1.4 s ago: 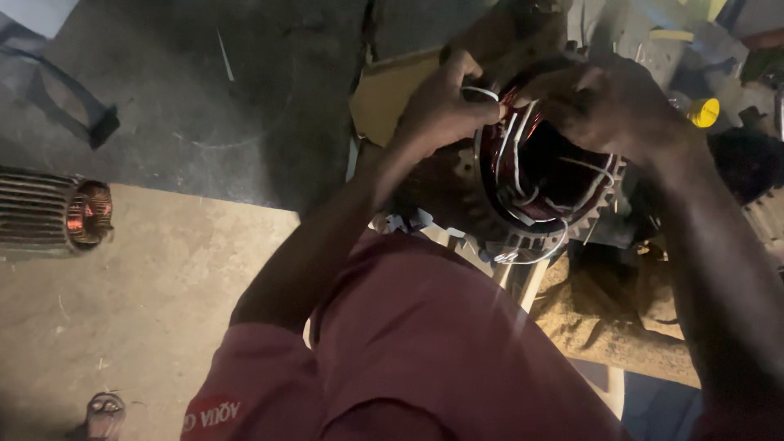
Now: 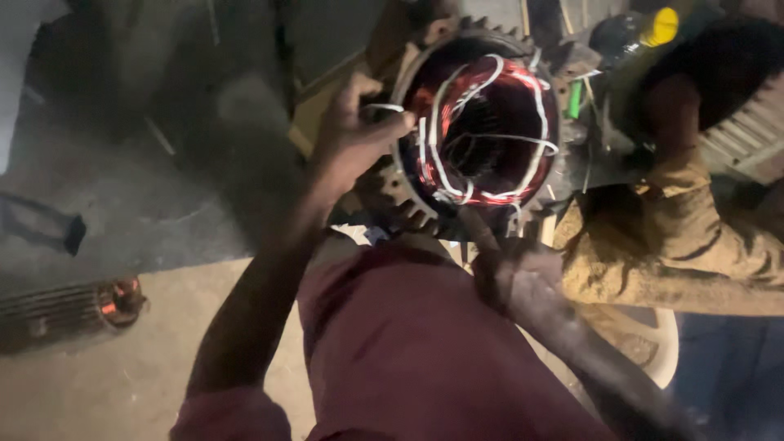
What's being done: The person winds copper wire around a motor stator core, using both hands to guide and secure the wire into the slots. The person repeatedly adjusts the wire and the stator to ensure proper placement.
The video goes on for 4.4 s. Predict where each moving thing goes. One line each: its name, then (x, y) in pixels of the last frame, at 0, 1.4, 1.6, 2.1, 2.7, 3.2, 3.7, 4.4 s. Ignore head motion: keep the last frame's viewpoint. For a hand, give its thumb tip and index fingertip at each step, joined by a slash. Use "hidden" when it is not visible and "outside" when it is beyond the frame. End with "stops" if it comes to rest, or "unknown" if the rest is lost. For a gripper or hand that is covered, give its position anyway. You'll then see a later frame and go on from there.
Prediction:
finned motor stator with copper windings: (480, 132) (475, 136) (472, 136) (481, 132) (488, 127) (474, 136) (446, 139) (434, 140)
left hand: (410, 120)/(384, 96) (410, 121)/(385, 96) (410, 119)/(387, 95) (419, 114)/(391, 85) (424, 116)/(391, 87) (397, 124)/(374, 107) (370, 129)/(354, 112) (368, 129)/(348, 108)
right hand: (507, 251)/(506, 230) (513, 139)/(560, 143) (504, 115)/(494, 82) (440, 86)/(406, 16) (454, 255)/(460, 188) (438, 279)/(458, 221) (450, 265)/(478, 212) (475, 142)/(540, 83)

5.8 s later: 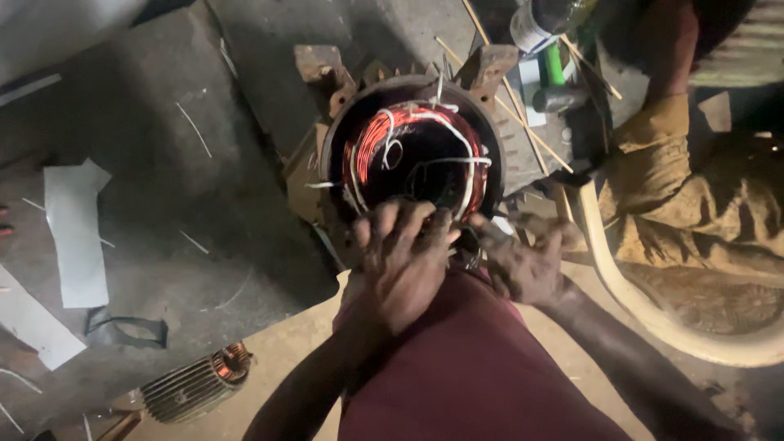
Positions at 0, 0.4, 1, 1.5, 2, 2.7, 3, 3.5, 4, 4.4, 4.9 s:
finned motor stator with copper windings: (414, 165) (410, 167) (413, 168) (413, 171) (407, 180) (410, 166) (409, 172) (407, 176) (416, 189) (416, 173) (422, 171)
left hand: (448, 232)/(446, 206) (442, 236)/(449, 208) (471, 242)/(446, 214) (468, 236)/(448, 217) (470, 243)/(447, 213) (448, 238)/(442, 213) (458, 244)/(447, 215) (462, 258)/(444, 242) (452, 282)/(448, 259) (396, 231)/(383, 198) (415, 165)/(384, 112)
right hand: (481, 257)/(477, 235) (522, 200)/(517, 175) (506, 121)/(485, 97) (431, 115)/(419, 92) (387, 96)/(387, 100) (513, 170)/(510, 143) (496, 197)/(489, 170) (452, 137)/(430, 120) (463, 151)/(453, 119) (473, 131)/(460, 121) (473, 116)/(460, 111)

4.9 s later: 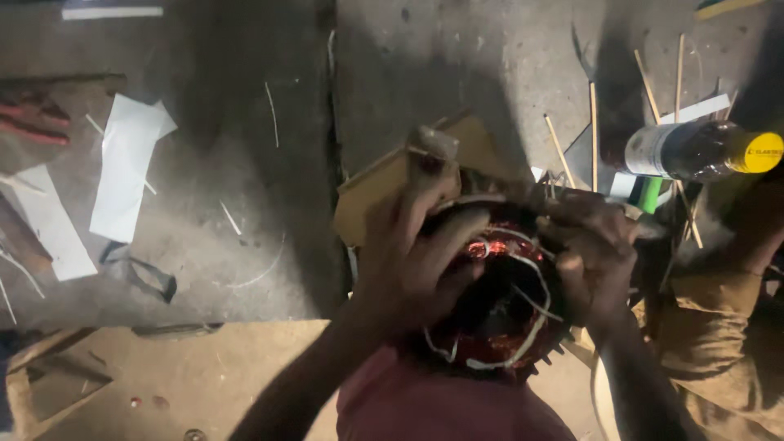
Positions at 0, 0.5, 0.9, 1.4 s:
finned motor stator with copper windings: (484, 279) (491, 273) (492, 259) (489, 258)
left hand: (480, 274)/(475, 216) (483, 236)/(492, 130) (458, 190)/(434, 142) (469, 197)/(457, 176)
right hand: (559, 252)/(544, 224) (588, 222)/(575, 204) (582, 193)/(563, 199) (577, 202)/(552, 189)

